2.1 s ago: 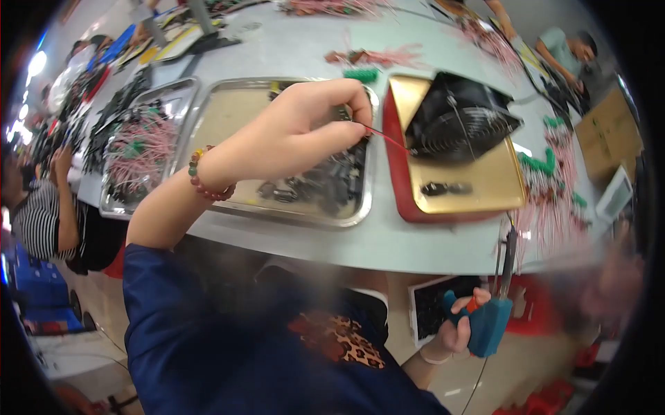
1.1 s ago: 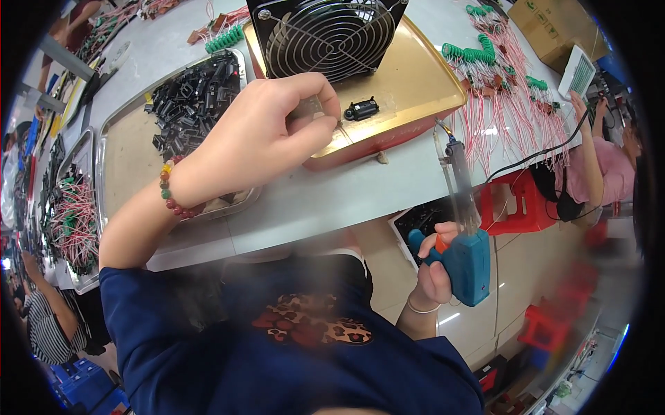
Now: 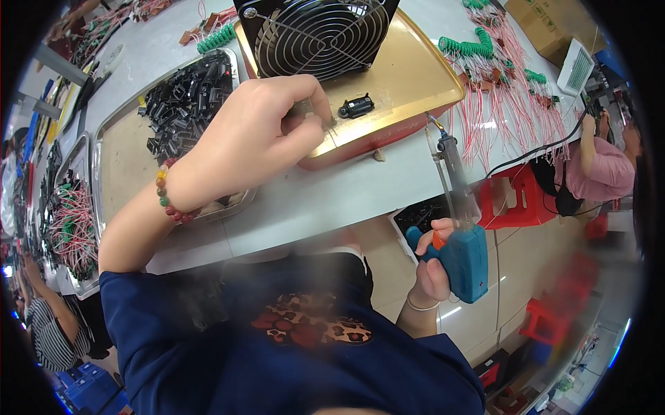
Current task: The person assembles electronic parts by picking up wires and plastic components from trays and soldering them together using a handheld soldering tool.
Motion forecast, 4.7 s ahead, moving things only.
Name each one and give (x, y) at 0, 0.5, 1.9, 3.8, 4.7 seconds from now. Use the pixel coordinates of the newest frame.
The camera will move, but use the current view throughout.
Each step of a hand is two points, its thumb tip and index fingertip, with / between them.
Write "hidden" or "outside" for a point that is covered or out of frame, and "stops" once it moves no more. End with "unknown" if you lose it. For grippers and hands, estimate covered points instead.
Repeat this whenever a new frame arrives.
teal soldering gun: (467, 253) (458, 239) (433, 246) (434, 240) (451, 247)
small green circuit board with wires: (299, 109) hidden (264, 120) (269, 114) (273, 115)
left hand: (309, 123)/(312, 123) (325, 106)/(312, 104) (289, 111)/(285, 126) (299, 107)/(291, 121) (298, 109)/(290, 122)
right hand: (428, 264)/(443, 227) (422, 252)/(435, 213) (392, 257)/(405, 235) (393, 260)/(403, 219) (405, 265)/(418, 223)

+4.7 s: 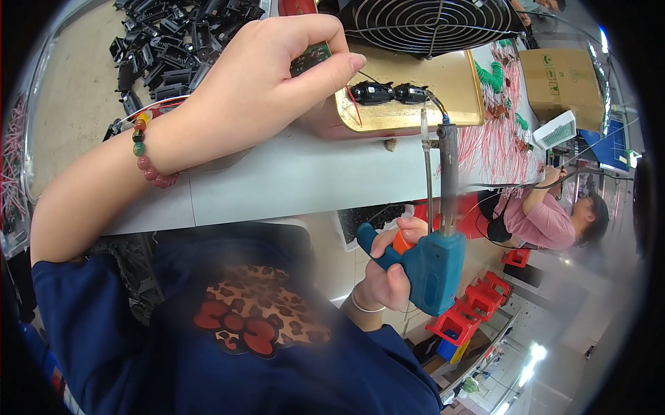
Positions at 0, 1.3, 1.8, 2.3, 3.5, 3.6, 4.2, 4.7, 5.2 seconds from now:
teal soldering gun: (439, 260) (426, 253) (424, 253) (425, 251) (433, 262) (434, 263) (431, 259) (437, 250) (435, 245)
small green circuit board with wires: (310, 58) (330, 28) (327, 28) (327, 26) (325, 27) (326, 27) (341, 50) hidden hidden
left hand: (350, 67)/(326, 76) (338, 87)/(338, 76) (336, 87)/(335, 78) (335, 86)/(334, 77) (331, 86)/(330, 77) (331, 86)/(330, 77) (336, 62)/(344, 34) unknown
right hand: (392, 267)/(409, 227) (391, 259)/(392, 230) (387, 261)/(387, 234) (381, 261)/(393, 233) (392, 267)/(410, 228) (393, 268)/(411, 228) (394, 266)/(412, 226) (403, 254)/(424, 220) (402, 250)/(423, 213)

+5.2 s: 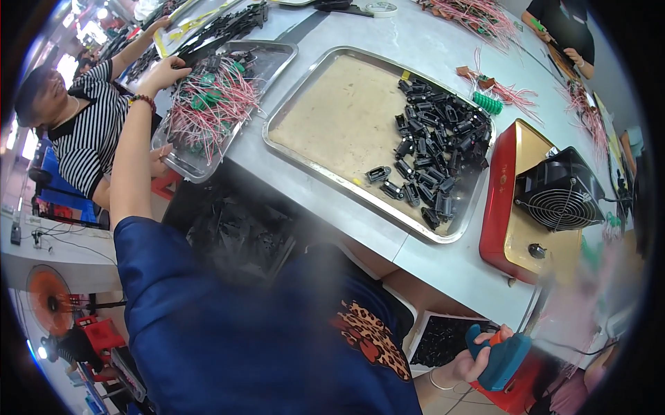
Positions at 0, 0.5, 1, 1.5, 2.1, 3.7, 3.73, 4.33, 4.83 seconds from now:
teal soldering gun: (506, 356) (500, 368) (502, 367) (508, 367) (521, 359) stops
metal tray with yellow tape: (197, 18) (197, 18) (244, 62) (250, 79) (244, 80) stops
left hand: (188, 71)/(181, 67) (407, 104)/(408, 95) (295, 62)/(283, 58) (288, 99)/(284, 89) (304, 177)/(311, 169) (230, 111)/(219, 95) (229, 109)/(216, 94) (231, 107)/(225, 113) (234, 107)/(228, 107)
right hand: (485, 350)/(509, 332) (477, 360)/(506, 339) (486, 359)/(508, 346) (487, 361)/(515, 338) (501, 350)/(516, 347) (501, 342)/(524, 320) stops

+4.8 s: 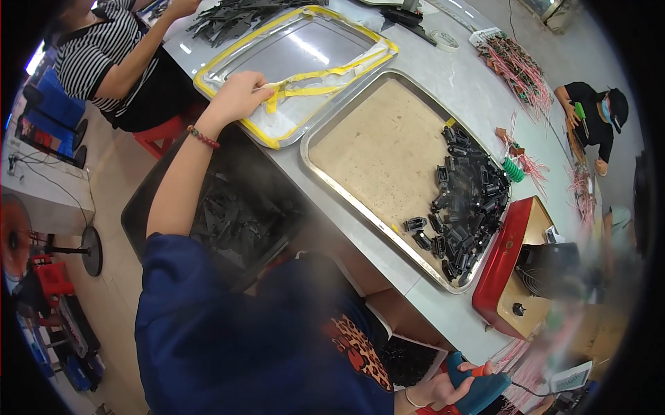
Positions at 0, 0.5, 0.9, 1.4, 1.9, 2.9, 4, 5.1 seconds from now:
teal soldering gun: (485, 389) (485, 389) (485, 390) (483, 391) (480, 391) (475, 389) (468, 393) (468, 398)
left hand: (271, 93)/(262, 90) (270, 91)/(260, 90) (268, 93)/(248, 94) (267, 93)/(251, 96) (377, 54)/(368, 44) (368, 66)/(375, 55) (366, 128)/(375, 93) (479, 141)/(477, 132)
right hand: (471, 378)/(491, 363) (471, 380)/(490, 365) (471, 379)/(491, 365) (469, 379)/(490, 364) (464, 382)/(486, 370) (459, 378)/(484, 366) (453, 381)/(475, 369) (456, 387)/(472, 379)

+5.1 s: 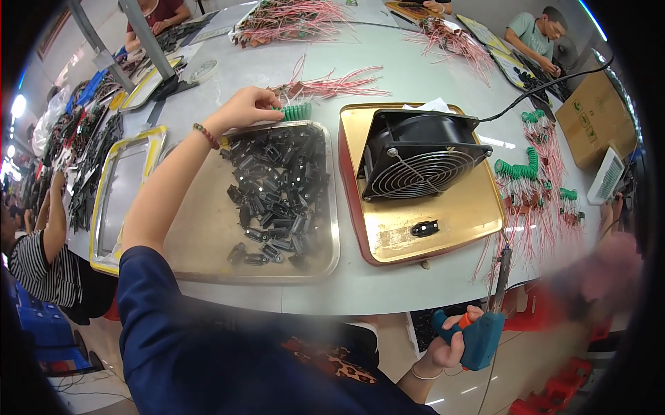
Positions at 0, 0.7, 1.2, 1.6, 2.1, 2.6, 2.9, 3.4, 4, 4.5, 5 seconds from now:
teal soldering gun: (484, 334) (482, 336) (482, 340) (485, 340) (485, 343) (484, 344) (483, 345) (478, 345) (477, 346) (476, 345) (469, 333)
small green circuit board with wires: (274, 93) (252, 101) (166, 152) (180, 193) (178, 191) (215, 210) (300, 191) (386, 223) (385, 228) (387, 229) hidden
left hand: (279, 117)/(275, 112) (250, 111)/(258, 109) (183, 192)/(185, 188) (174, 184)/(170, 182) (182, 196)/(181, 190) (226, 213)/(228, 218) (322, 201)/(326, 209) (394, 238)/(401, 223) (387, 236)/(388, 235) (388, 240)/(390, 237) (409, 221)/(398, 220)
right hand: (457, 336)/(474, 311) (454, 337)/(472, 311) (454, 339)/(475, 312) (458, 338)/(481, 309) (458, 341)/(483, 312) (457, 342)/(479, 313) (454, 345)/(478, 319) (449, 345)/(466, 320) (445, 345)/(467, 317) (442, 344)/(464, 317) (439, 331)/(448, 312)

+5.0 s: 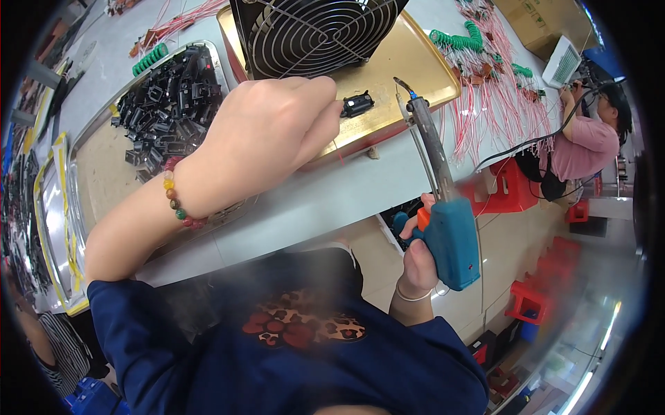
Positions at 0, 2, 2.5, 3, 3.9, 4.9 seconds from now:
teal soldering gun: (453, 233) (450, 232) (447, 226) (445, 226) (429, 240) (451, 237)
left hand: (326, 108)/(311, 111) (326, 110)/(312, 113) (327, 112)/(314, 113) (327, 111)/(314, 113) (319, 113)/(301, 117) (297, 116)/(316, 98)
right hand: (414, 239)/(419, 213) (410, 250)/(421, 219) (413, 243)/(414, 225) (404, 245)/(419, 204) (396, 243)/(411, 214) (419, 250)/(420, 216)

